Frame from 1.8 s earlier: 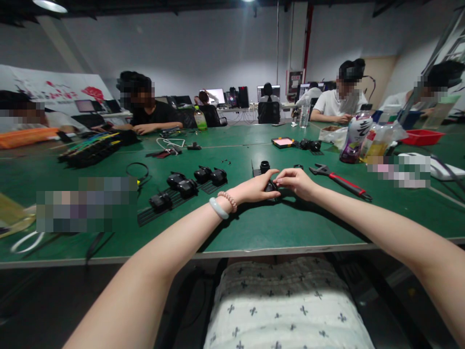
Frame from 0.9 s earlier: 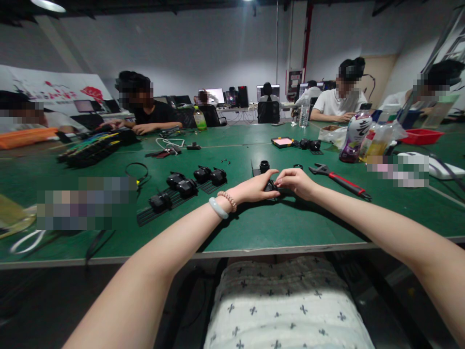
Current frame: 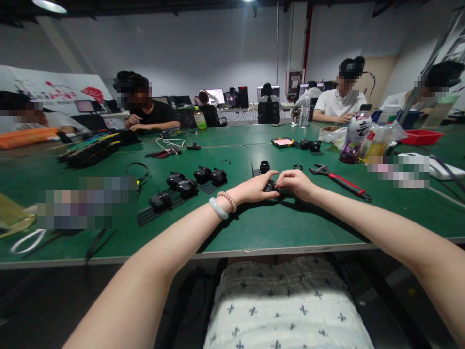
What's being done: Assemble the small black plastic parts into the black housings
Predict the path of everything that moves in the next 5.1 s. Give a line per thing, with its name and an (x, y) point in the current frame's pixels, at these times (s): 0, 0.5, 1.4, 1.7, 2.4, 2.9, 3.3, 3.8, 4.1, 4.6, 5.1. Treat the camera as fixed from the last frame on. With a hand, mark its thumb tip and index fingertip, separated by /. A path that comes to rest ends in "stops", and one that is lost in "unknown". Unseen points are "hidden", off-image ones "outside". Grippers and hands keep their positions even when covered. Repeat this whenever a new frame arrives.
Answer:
right hand: (279, 185)/(279, 186) (280, 186)/(280, 185) (280, 186)/(279, 186) (280, 187)/(280, 187) (279, 190)/(279, 193) (280, 193)/(279, 198) (278, 194)/(279, 198) stops

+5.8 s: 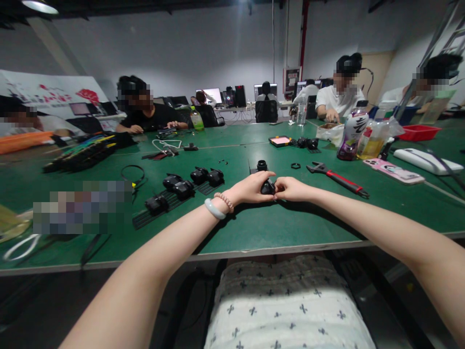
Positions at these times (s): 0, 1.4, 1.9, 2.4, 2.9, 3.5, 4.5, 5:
right hand: (276, 198)/(278, 197) (278, 194)/(281, 196) (277, 192)/(277, 191) (275, 178)/(270, 175) (276, 180)/(268, 178) (273, 186)/(268, 180) stops

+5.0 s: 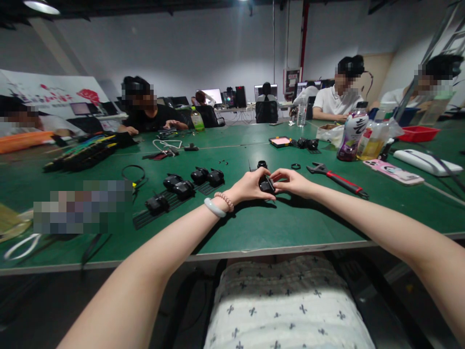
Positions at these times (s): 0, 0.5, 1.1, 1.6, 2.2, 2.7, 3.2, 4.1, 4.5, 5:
black plastic housing: (267, 185) (267, 187) (269, 190) (272, 194) (272, 194) (272, 193) (272, 192) (272, 192) (271, 193) (269, 188)
left hand: (274, 200)/(271, 178) (275, 203)/(273, 179) (277, 208)/(278, 181) (279, 212)/(282, 184) (279, 210)/(282, 184) (279, 209)/(281, 184) (280, 207)/(280, 182) (278, 205)/(279, 180) (279, 206)/(279, 180) (276, 199)/(276, 177)
right hand: (274, 186)/(271, 180) (273, 184)/(272, 185) (273, 180)/(273, 188) (279, 193)/(280, 202) (275, 184)/(282, 207) (276, 185)/(281, 205) (276, 183)/(281, 204) (275, 183)/(280, 199) (278, 193)/(281, 200) (281, 198)/(273, 186)

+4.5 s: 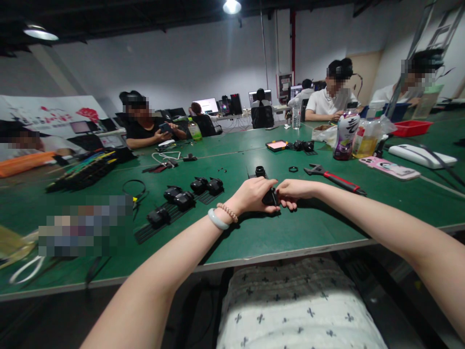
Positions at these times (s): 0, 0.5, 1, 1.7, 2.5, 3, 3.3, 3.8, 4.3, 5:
right hand: (277, 198)/(281, 204) (280, 202)/(271, 191) (278, 202)/(271, 188) (273, 192)/(275, 198) (272, 188)/(275, 199) (274, 197)/(276, 200) stops

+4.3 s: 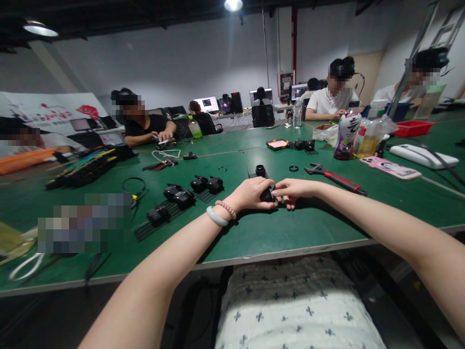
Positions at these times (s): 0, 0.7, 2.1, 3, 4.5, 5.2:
right hand: (273, 196)/(276, 199) (272, 196)/(276, 199) (271, 192)/(277, 200) (271, 191)/(277, 200) (271, 190)/(278, 200) (271, 183)/(279, 204)

